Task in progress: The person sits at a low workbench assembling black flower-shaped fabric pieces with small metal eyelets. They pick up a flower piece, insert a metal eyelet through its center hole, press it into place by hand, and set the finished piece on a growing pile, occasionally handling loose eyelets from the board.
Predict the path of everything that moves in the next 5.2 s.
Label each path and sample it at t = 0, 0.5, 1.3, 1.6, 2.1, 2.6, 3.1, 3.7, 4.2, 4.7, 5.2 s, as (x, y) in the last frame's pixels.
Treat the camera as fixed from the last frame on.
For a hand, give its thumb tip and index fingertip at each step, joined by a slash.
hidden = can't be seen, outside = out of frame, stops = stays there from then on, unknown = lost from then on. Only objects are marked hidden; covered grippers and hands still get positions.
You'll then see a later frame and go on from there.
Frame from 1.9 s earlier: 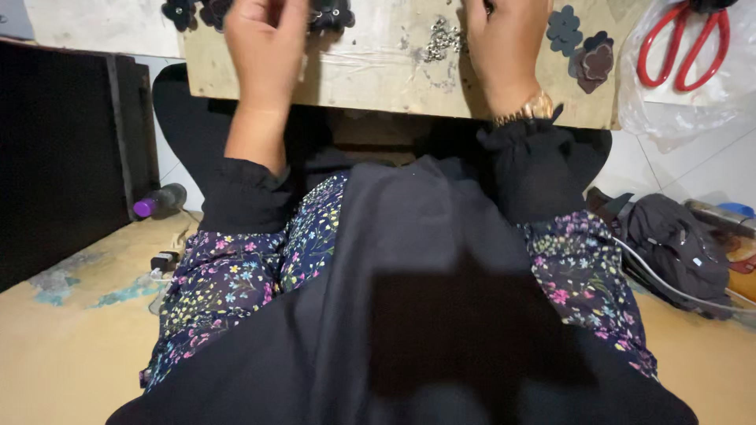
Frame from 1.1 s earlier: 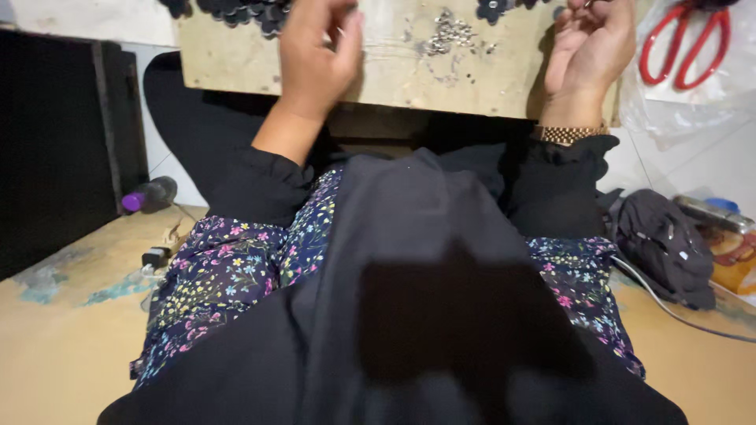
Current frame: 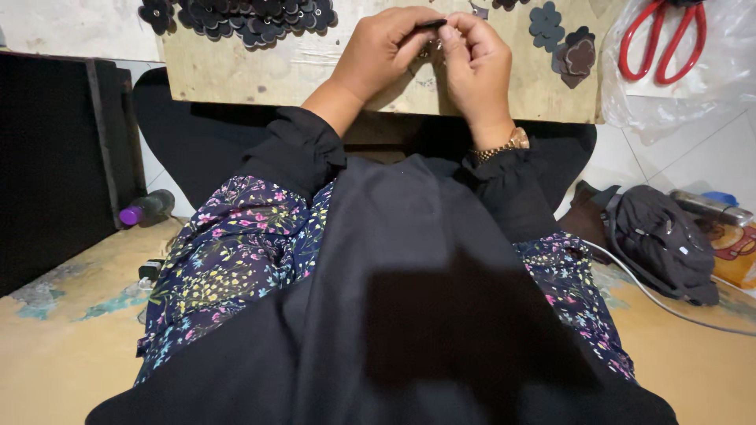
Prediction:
black flower-shaped piece: (431, 24) (423, 14) (435, 9) (434, 4) outside hidden hidden hidden hidden hidden hidden
black flower-shaped piece: hidden hidden hidden outside outside outside (447, 16) (416, 16) (422, 18) (422, 22) (427, 29)
left hand: (429, 35)/(436, 14) (417, 18)/(428, 4) (411, 23)/(411, 11) (417, 14)/(414, 3) outside outside (443, 25)/(445, 10) (404, 23)/(413, 18) (412, 28)/(418, 27) (410, 32)/(418, 28) (412, 41)/(421, 32)
right hand: (447, 32)/(444, 27) outside outside outside outside outside (466, 14)/(464, 13) (467, 26)/(458, 15) (432, 33)/(433, 28) (422, 36)/(428, 31) (427, 32)/(446, 16)

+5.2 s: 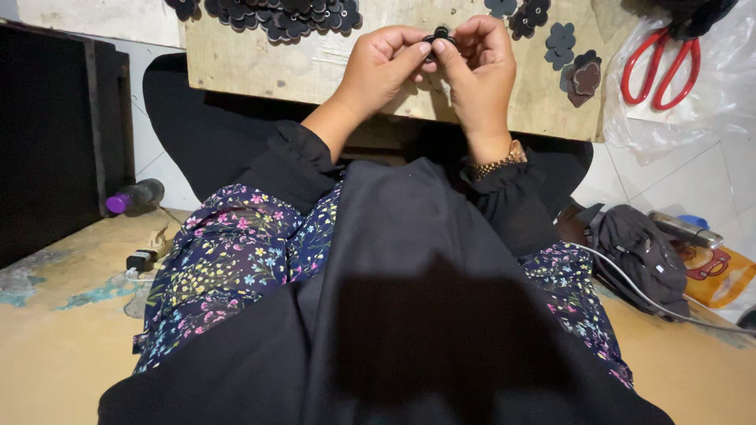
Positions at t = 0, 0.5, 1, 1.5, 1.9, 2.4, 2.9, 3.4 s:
black flower-shaped piece: (439, 39) (423, 48) outside hidden hidden hidden hidden hidden
black flower-shaped piece: (523, 22) (522, 21) (521, 19) (487, 37) (405, 66) (267, 18) hidden hidden
black flower-shaped piece: hidden hidden hidden (522, 16) (522, 16) (520, 19) (522, 25) (406, 72)
left hand: (424, 49)/(433, 42) (414, 48)/(416, 38) outside (323, 13)/(307, 3) (397, 71)/(395, 62) (267, 21)/(258, 20) (301, 24)/(283, 18) (400, 74)/(402, 63)
right hand: (440, 42)/(459, 28) (517, 18)/(521, 7) (533, 10)/(550, 5) (493, 36)/(499, 27) (425, 67)/(420, 56) (521, 27)/(533, 10) (524, 25)/(542, 9) (418, 74)/(413, 64)

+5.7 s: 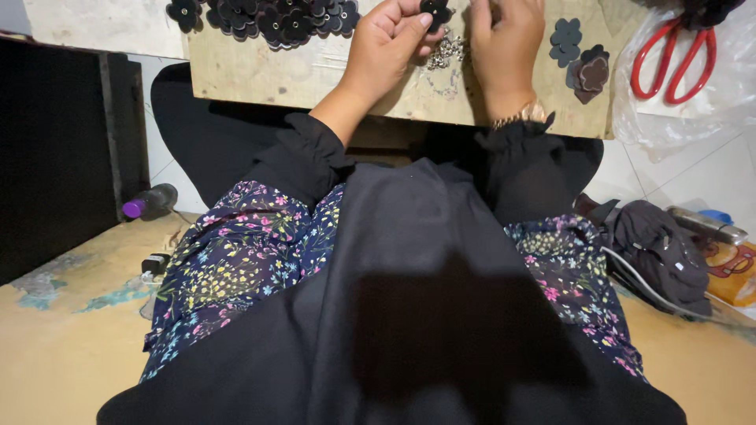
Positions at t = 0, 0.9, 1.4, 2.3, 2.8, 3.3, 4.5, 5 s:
black flower-shaped piece: (435, 12) (437, 11) (436, 13) (430, 29) (435, 32) (382, 27) hidden hidden
black flower-shaped piece: hidden outside outside hidden hidden (483, 3) (383, 41) (298, 26)
black flower-shaped piece: hidden outside outside outside outside outside outside (475, 7)
left hand: (426, 19)/(435, 13) (429, 20)/(439, 15) (424, 24)/(434, 17) (419, 30)/(424, 22) (428, 33)/(434, 22) (381, 31)/(383, 21) (384, 49)/(380, 45) (304, 31)/(293, 20)

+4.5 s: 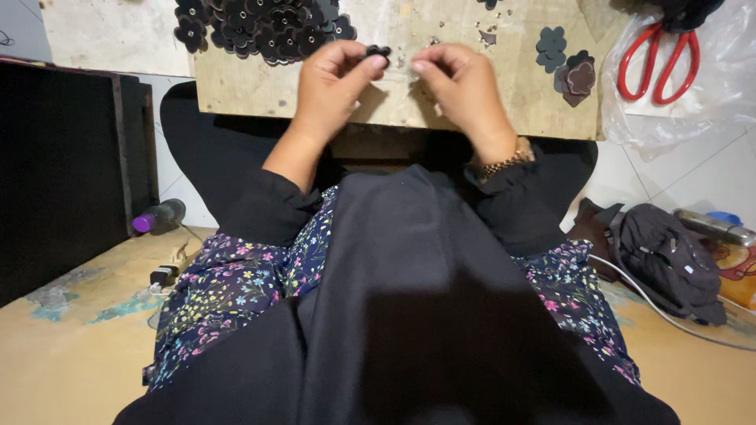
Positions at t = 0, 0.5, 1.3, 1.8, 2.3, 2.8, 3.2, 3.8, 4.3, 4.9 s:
black flower-shaped piece: (377, 54) (297, 43) hidden hidden hidden hidden hidden hidden hidden hidden
black flower-shaped piece: (488, 2) (461, 22) (420, 53) (397, 51) (411, 48) (411, 45) (406, 43) (409, 42) (398, 36) (409, 53)
left hand: (378, 62)/(375, 58) (302, 49)/(292, 38) (413, 55)/(423, 40) (388, 55)/(388, 51) (401, 57)/(403, 50) (400, 55)/(409, 51) (393, 54)/(401, 51) (393, 55)/(401, 49) (384, 53)/(390, 44) (396, 67)/(400, 58)

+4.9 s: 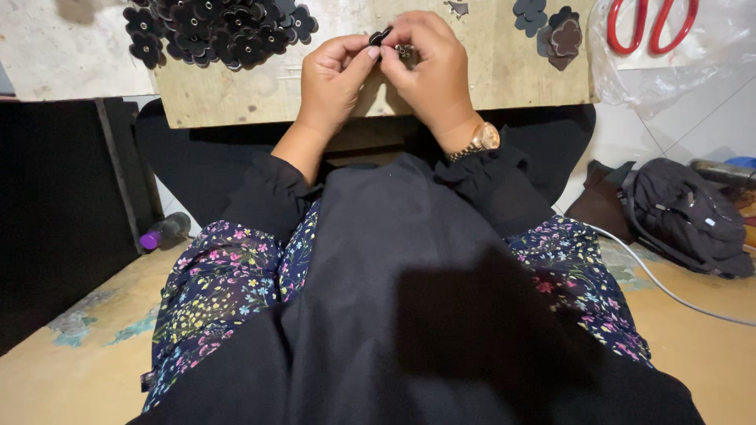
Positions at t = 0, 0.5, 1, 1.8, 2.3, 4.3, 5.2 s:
black flower-shaped piece: (379, 38) (385, 52) (376, 49) (383, 46) (380, 50) hidden hidden
gray-backed dark flower piece: (529, 14) (529, 14) (529, 14) (501, 21) (507, 14) outside (397, 11)
left hand: (372, 53)/(375, 42) (375, 57)/(377, 48) (371, 52)/(371, 45) (380, 48)/(381, 40) (376, 49)/(382, 43) outside (391, 23)/(392, 0)
right hand: (388, 50)/(394, 42) (462, 19)/(466, 2) outside/(551, 0) (519, 12)/(511, 7) (509, 5)/outside outside outside

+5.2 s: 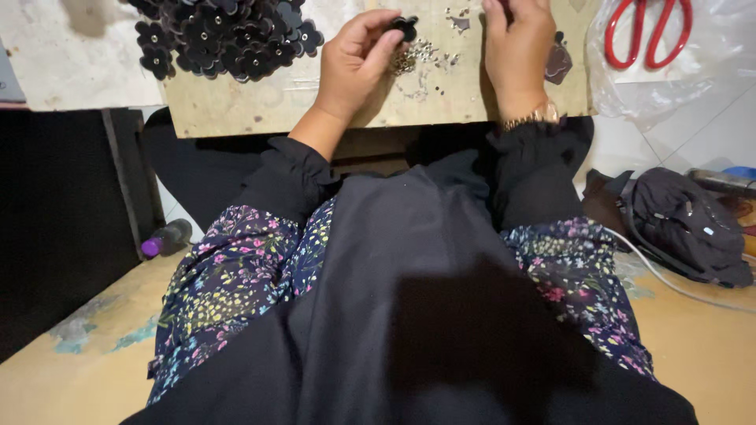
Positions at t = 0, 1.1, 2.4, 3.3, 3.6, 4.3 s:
gray-backed dark flower piece: (403, 27) (398, 11) (396, 19) hidden hidden hidden
left hand: (395, 36)/(396, 14) (391, 25)/(400, 14) (396, 22)/(395, 14) outside outside (440, 69)/outside
right hand: (486, 0)/outside (404, 27)/(407, 16) (446, 43)/(471, 3) (445, 27)/(452, 3) (443, 31)/(447, 6) outside

